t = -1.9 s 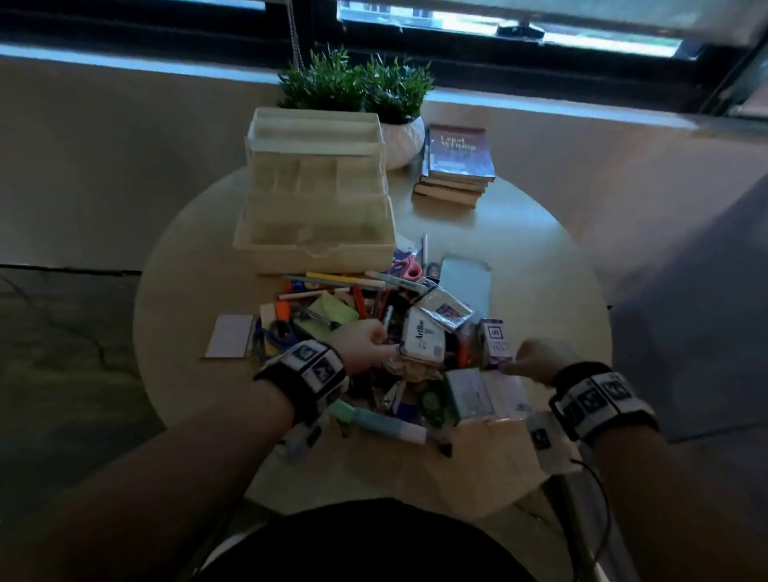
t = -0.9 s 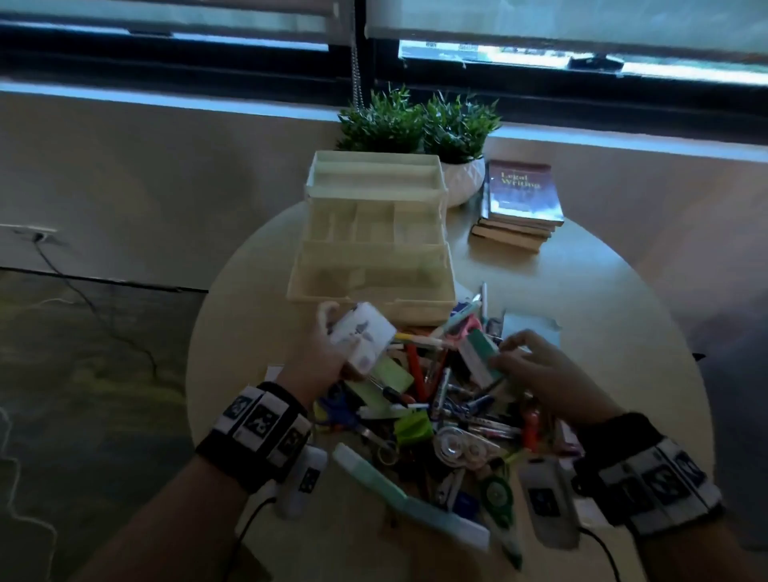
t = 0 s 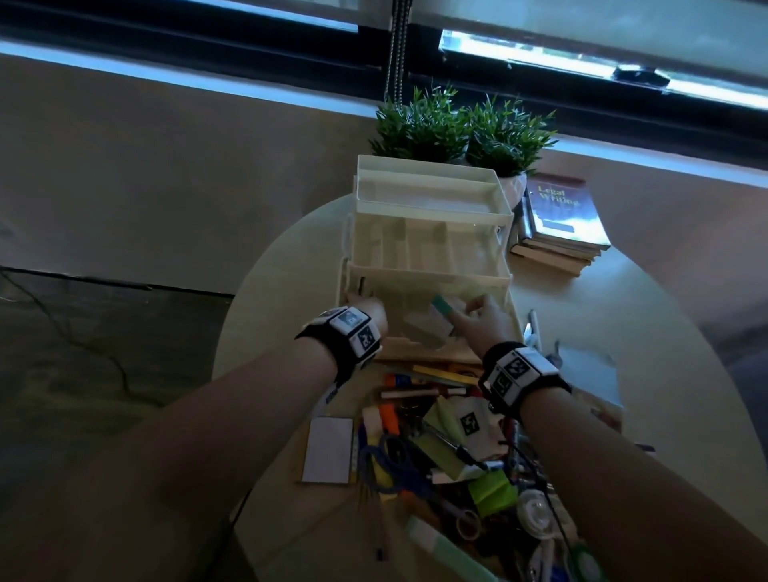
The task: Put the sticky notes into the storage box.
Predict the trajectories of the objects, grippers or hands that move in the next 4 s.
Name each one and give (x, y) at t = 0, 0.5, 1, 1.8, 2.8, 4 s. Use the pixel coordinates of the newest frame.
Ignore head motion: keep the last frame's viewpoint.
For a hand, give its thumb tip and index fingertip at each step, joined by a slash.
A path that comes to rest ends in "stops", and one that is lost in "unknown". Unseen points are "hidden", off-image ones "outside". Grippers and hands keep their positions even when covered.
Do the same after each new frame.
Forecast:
white Artline stamp pad box: (364, 292) (371, 298) (373, 315) stops
small green and white box: (442, 314) (412, 304) (403, 307) stops
white sticky notes with yellow backing: (329, 450) (329, 450) (329, 450) (327, 431) (359, 379) (358, 333)
plain white sticky note pad: hidden hidden hidden (686, 572) (575, 391) (461, 312)
left hand: (373, 329)/(375, 335) (391, 336)/(386, 330) (362, 357)/(357, 333) (268, 449)/(283, 425) (337, 389)/(325, 348) (348, 349)/(351, 330)
right hand: (446, 300)/(466, 311) (403, 294)/(431, 300) (409, 321)/(412, 311) (669, 572)/(691, 526) (581, 371)/(591, 365) (576, 323)/(578, 331)

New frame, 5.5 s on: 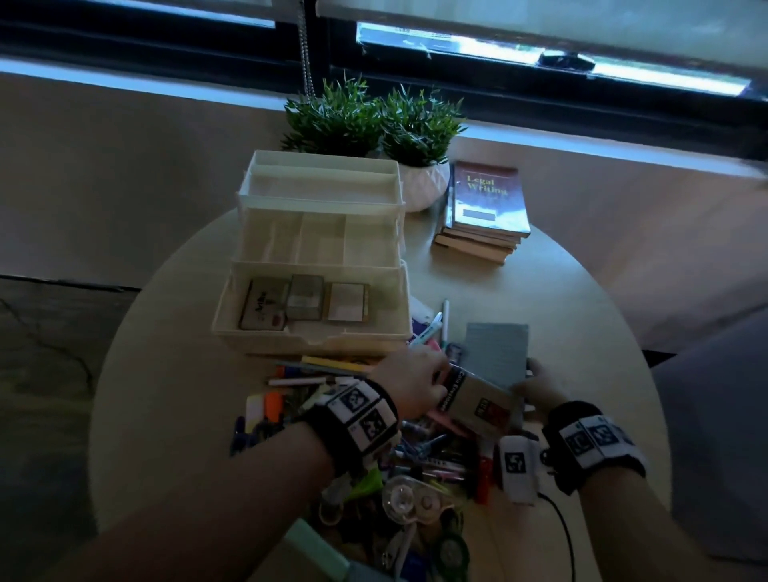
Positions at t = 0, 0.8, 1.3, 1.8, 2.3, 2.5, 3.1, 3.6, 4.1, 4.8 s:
white sticky notes with yellow backing: (347, 302) (347, 302) (347, 302) (347, 302) (347, 302) (347, 302) (358, 297) (358, 305) (370, 302) (246, 297)
plain white sticky note pad: hidden hidden hidden hidden hidden hidden hidden hidden (363, 301) (210, 296)
brown box with red logo: (478, 402) (365, 314) (232, 284) (223, 281) (260, 300) (259, 292) stops
large light blue sticky note pad: (496, 354) (467, 280) (324, 307) (314, 308) (346, 277) (366, 270) (429, 280) (475, 315) (450, 292) (303, 313)
left hand: (448, 385)/(449, 371) (344, 321)/(352, 310) (210, 292)/(209, 287) (202, 294)/(195, 267) (241, 305)/(251, 300) (258, 316)/(261, 322) (346, 326)/(335, 326) (330, 328)/(341, 318) (375, 324)/(360, 320) (236, 323)/(218, 297)
right hand: (507, 394)/(505, 369) (515, 296)/(499, 278) (364, 287)/(342, 285) (344, 302)/(348, 295) (394, 286)/(390, 285) (423, 284)/(416, 277) (476, 298)/(470, 291) (515, 338)/(507, 326) (497, 308)/(487, 301) (360, 327)/(353, 337)

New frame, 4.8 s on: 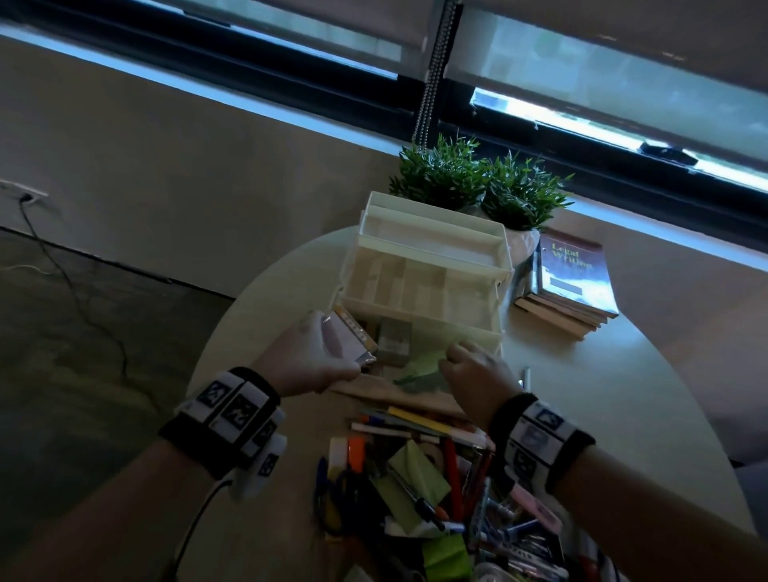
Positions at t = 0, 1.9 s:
white sticky notes with yellow backing: (350, 336) (368, 356)
plain white sticky note pad: (354, 343) (374, 361)
left hand: (357, 369)/(339, 336) (372, 382)/(361, 348)
right hand: (468, 392)/(461, 402) (410, 360)/(418, 338)

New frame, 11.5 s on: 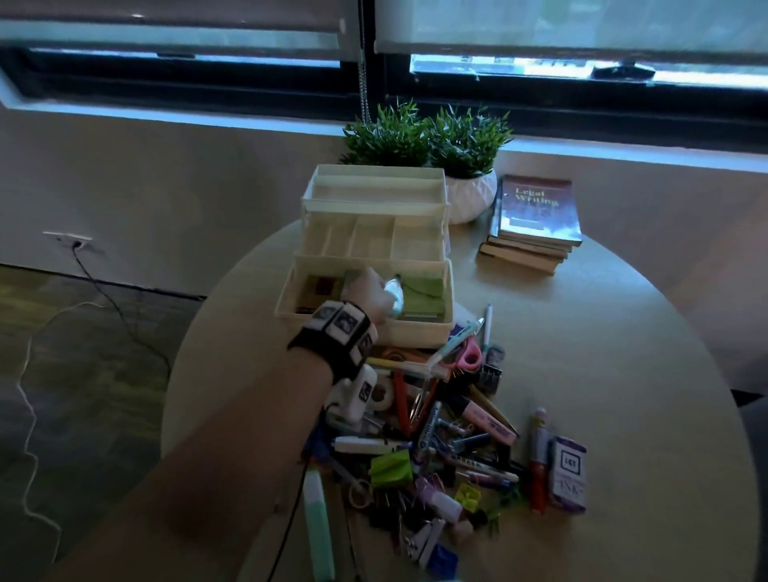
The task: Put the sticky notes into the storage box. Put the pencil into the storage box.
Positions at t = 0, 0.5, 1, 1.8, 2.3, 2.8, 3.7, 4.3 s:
tan pen with silver tip: (491, 408) (491, 408) (491, 408) (545, 405) (596, 362) (493, 181) (407, 172) hidden
white pen with teal end: (487, 326) (487, 326) (487, 326) (488, 317) (457, 251) (423, 179) (347, 167) (332, 171)
yellow mechanical pencil: (404, 366) (404, 366) (404, 366) (404, 366) (404, 366) (404, 366) (404, 366) (382, 363)

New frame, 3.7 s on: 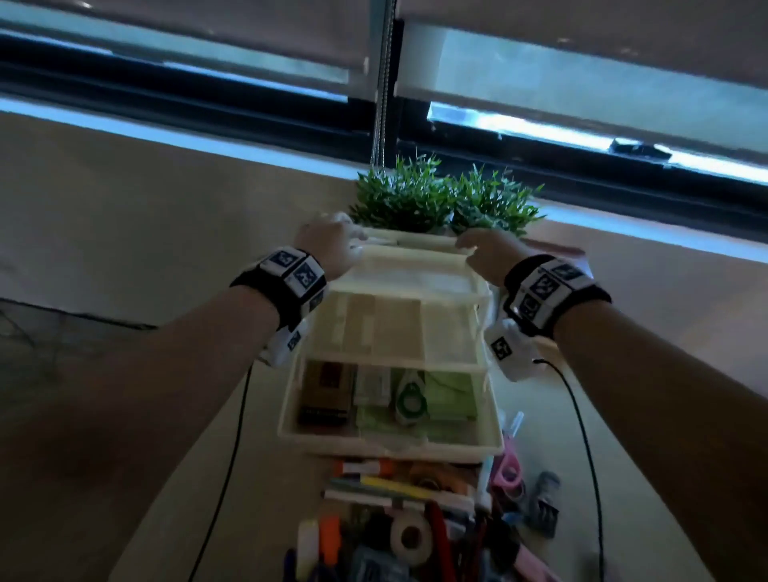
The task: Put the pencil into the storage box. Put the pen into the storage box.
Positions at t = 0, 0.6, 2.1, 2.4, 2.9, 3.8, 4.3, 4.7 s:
white pen with teal end: (378, 240) (375, 260) hidden hidden hidden hidden hidden hidden
yellow mechanical pencil: (414, 492) (422, 500) (427, 235) (435, 237) (416, 242) (403, 258) stops
white pen with dark band: (366, 499) (378, 500) (369, 231) (381, 236) (390, 242) hidden hidden hidden
light blue pencil: hidden hidden (393, 489) (393, 489) (393, 489) (393, 489) (411, 496) (432, 464)
left hand: (358, 244)/(364, 238) (368, 521)/(383, 513) (343, 220)/(355, 221) (362, 226)/(367, 227) (368, 231)/(373, 236) (328, 521)/(340, 527) outside outside
right hand: (475, 253)/(455, 244) (472, 525)/(462, 512) (467, 230)/(462, 228) (478, 231)/(469, 231) (456, 236)/(443, 236) (449, 506)/(429, 493) (482, 523)/(464, 516) (492, 517)/(481, 507)

